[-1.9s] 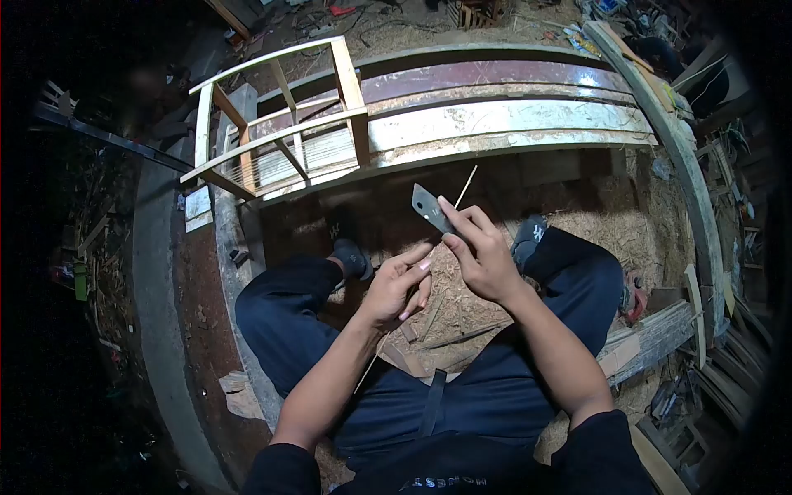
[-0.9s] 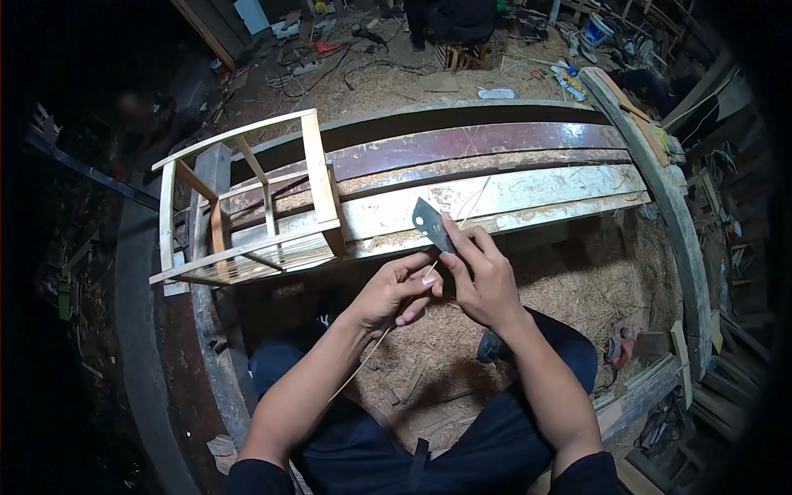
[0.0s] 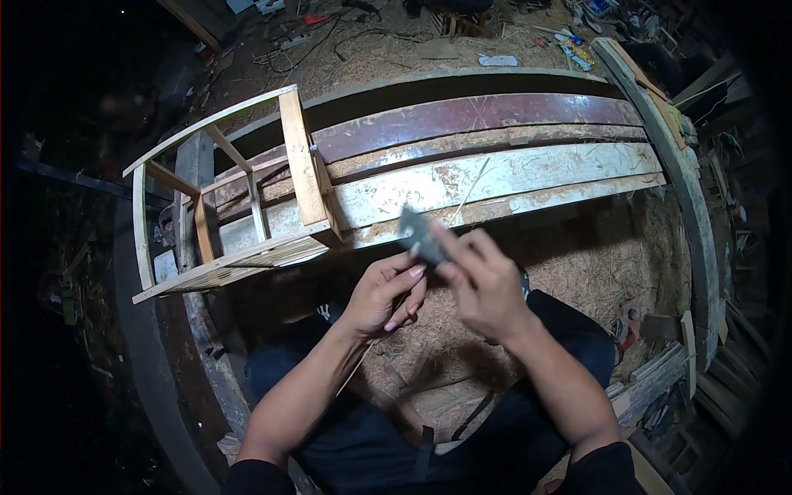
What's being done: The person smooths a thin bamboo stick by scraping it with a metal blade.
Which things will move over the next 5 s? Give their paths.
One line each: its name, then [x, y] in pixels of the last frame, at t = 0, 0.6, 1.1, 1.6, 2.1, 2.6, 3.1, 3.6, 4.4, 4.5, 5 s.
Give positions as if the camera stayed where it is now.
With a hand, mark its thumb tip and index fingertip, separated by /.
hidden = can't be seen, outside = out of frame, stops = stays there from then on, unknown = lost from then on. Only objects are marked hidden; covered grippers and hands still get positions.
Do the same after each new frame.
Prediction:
metal cleaver with dark handle: [426, 243] [442, 230] [414, 265] [446, 225] [425, 261] [442, 229] [413, 266] [415, 262] [433, 237] [424, 247] [426, 242]
thin bamboo stick: [417, 269] [424, 277] [412, 283] [426, 277] [427, 271] [427, 268] [442, 254] [446, 250] [429, 267] [431, 270] [424, 272]
left hand: [417, 275]/[433, 245] [424, 277]/[441, 254] [413, 276]/[433, 256] [425, 274]/[442, 253] [421, 273]/[439, 277] [417, 272]/[438, 252] [420, 277]/[439, 251] [420, 275]/[442, 253] [434, 270]/[449, 275] [433, 269]/[443, 285] [423, 262]/[437, 259]
right hand: [446, 268]/[437, 223] [454, 257]/[458, 212] [431, 286]/[427, 238] [458, 250]/[462, 209] [441, 283]/[434, 241] [455, 260]/[451, 219] [435, 291]/[424, 250] [435, 289]/[426, 247] [446, 266]/[446, 219] [443, 273]/[436, 230] [441, 269]/[439, 225]

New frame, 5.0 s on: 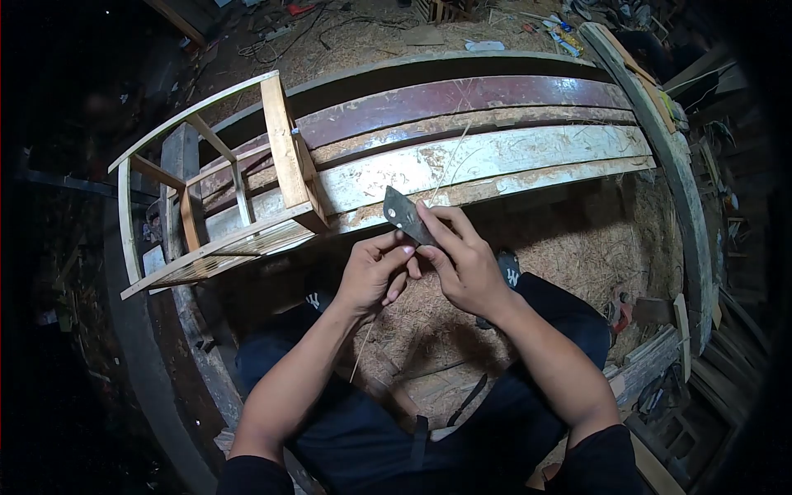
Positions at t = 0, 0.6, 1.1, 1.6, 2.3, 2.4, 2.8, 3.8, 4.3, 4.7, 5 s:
metal cleaver with dark handle: [411, 222] [416, 218] [401, 237] [423, 207] [451, 183] [432, 200] [407, 222] [404, 226] [440, 183] [468, 155] [426, 171]
thin bamboo stick: [410, 252] [411, 255] [401, 260] [403, 261] [416, 275] [404, 284] [401, 270] [397, 270] [397, 275] [425, 246] [405, 233]
left hand: [409, 242]/[423, 239] [413, 245]/[423, 244] [412, 249]/[422, 230] [413, 258]/[420, 230] [431, 255]/[439, 228] [423, 248]/[432, 226] [409, 246]/[420, 257] [406, 247]/[423, 252] [415, 245]/[427, 231] [417, 255]/[431, 251] [400, 243]/[411, 238]
right hand: [426, 249]/[423, 204] [429, 246]/[424, 201] [423, 256]/[413, 216] [442, 228]/[438, 189] [457, 212]/[456, 174] [442, 228]/[440, 187] [425, 250]/[419, 208] [425, 251]/[418, 210] [445, 206]/[449, 174] [464, 174]/[464, 157] [424, 191]/[433, 169]

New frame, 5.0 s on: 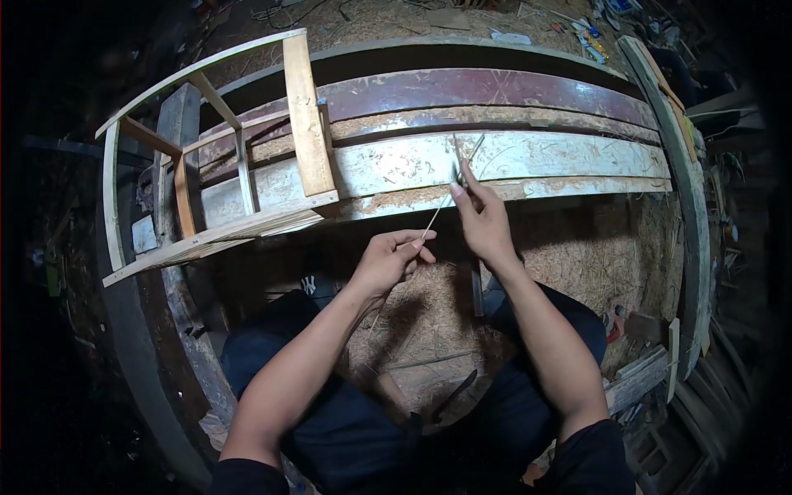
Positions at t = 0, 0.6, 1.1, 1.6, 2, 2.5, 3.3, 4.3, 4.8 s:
metal cleaver with dark handle: [459, 165] [422, 192] [452, 232] [465, 344] [445, 394] [492, 376] [515, 345] [476, 380] [478, 383]
thin bamboo stick: [428, 229] [424, 225] [441, 256] [449, 356] [477, 372] [523, 354] [490, 372] [503, 345] [507, 351]
left hand: [422, 241]/[433, 235] [421, 230]/[429, 226] [441, 260]/[444, 263] [453, 363]/[460, 346] [439, 400]/[449, 389] [469, 388]/[475, 389] [476, 387]/[480, 376] [461, 373]/[480, 361] [466, 377]/[485, 364]
right hand: [455, 187]/[466, 163] [431, 218]/[432, 185] [449, 251]/[476, 227] [475, 375]/[475, 342] [470, 416]/[465, 390] [511, 395]/[513, 372] [527, 372]/[526, 349] [499, 402]/[499, 353] [504, 402]/[501, 358]

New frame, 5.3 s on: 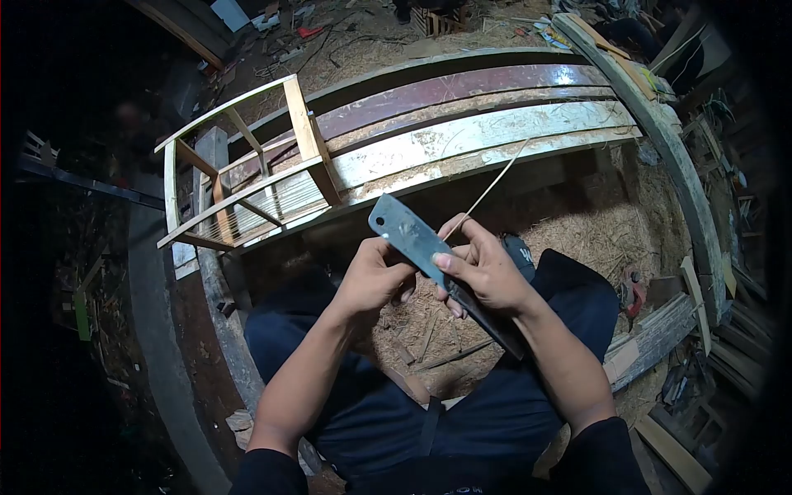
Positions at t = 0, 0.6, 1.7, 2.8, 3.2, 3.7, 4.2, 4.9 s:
metal cleaver with dark handle: [420, 244] [436, 224] [445, 221] [431, 225] [451, 208] [423, 236] [463, 201] [492, 183]
thin bamboo stick: [450, 234] [433, 252] [432, 249] [451, 224] [436, 239] [450, 226] [449, 229] [449, 222]
left hand: [418, 266]/[427, 264] [423, 263]/[435, 254] [424, 258]/[431, 256] [417, 256]/[427, 257] [420, 255]/[428, 252] [418, 261]/[425, 257] [419, 256]/[425, 256] [388, 261]/[392, 259]
right hand: [438, 258]/[439, 244] [454, 243]/[449, 225] [461, 236]/[461, 224] [448, 241]/[451, 231] [464, 229]/[463, 222] [441, 252]/[442, 241] [477, 220]/[475, 214] [507, 203]/[504, 198]

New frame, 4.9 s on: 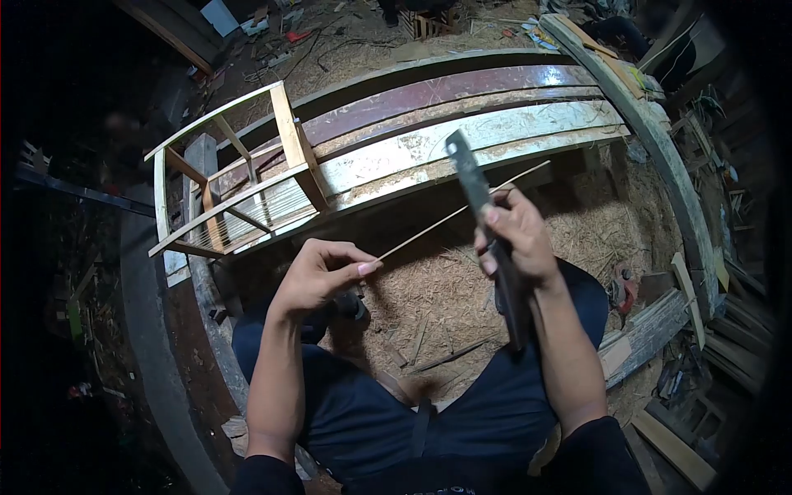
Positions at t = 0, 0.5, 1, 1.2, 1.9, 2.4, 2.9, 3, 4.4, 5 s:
metal cleaver with dark handle: [475, 187] [448, 205] [486, 175] [485, 179] [463, 192] [424, 222] [421, 225] [436, 211] [403, 244] [470, 186]
thin bamboo stick: [433, 226] [415, 235] [421, 235] [416, 236] [411, 229] [435, 210] [439, 218] [423, 234] [423, 232] [438, 218]
left hand: [374, 266]/[378, 264] [372, 265]/[376, 263] [372, 270]/[376, 268] [366, 267]/[370, 269] [368, 261]/[372, 263] [393, 255]/[400, 255] [401, 258]/[409, 257] [400, 259]/[408, 258] [394, 256]/[401, 270] [377, 254]/[383, 265]
right hand: [490, 206]/[488, 201] [462, 223]/[460, 216] [498, 195]/[495, 195] [494, 198]/[491, 198] [476, 209]/[463, 196] [437, 236]/[423, 231] [434, 241]/[417, 235] [448, 228]/[431, 221] [419, 259]/[400, 254] [482, 207]/[463, 202]

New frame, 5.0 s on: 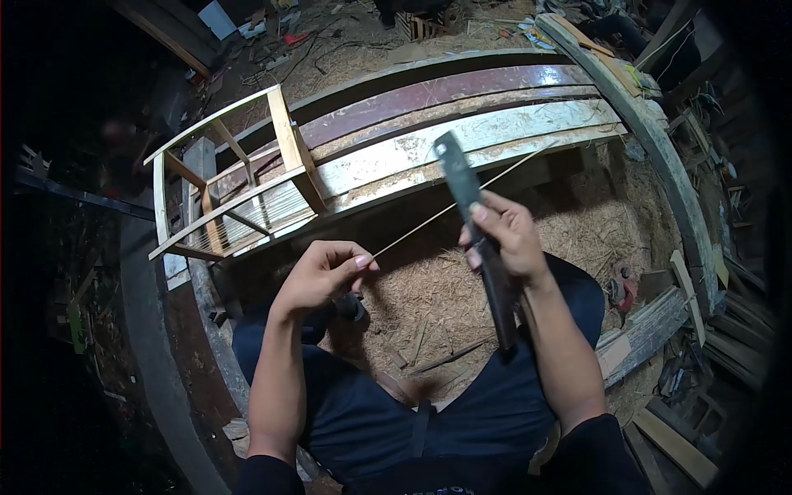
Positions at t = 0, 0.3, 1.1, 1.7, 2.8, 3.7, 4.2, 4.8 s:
metal cleaver with dark handle: [464, 187] [459, 189] [443, 202] [452, 196] [429, 213] [401, 245] [437, 208] [426, 217]
thin bamboo stick: [433, 219] [417, 225] [410, 231] [417, 229] [414, 233] [423, 220] [424, 227] [440, 209]
left hand: [374, 256]/[379, 266] [379, 256]/[383, 266] [381, 257]/[389, 263] [391, 254]/[396, 268] [396, 256]/[404, 255] [395, 252]/[407, 256] [400, 257]/[409, 259] [402, 259]/[411, 260]
right hand: [476, 207]/[458, 203] [461, 213]/[445, 206] [454, 218]/[438, 208] [460, 212]/[443, 204] [441, 227]/[422, 216] [419, 260]/[398, 250] [456, 220]/[432, 211] [441, 233]/[418, 226]

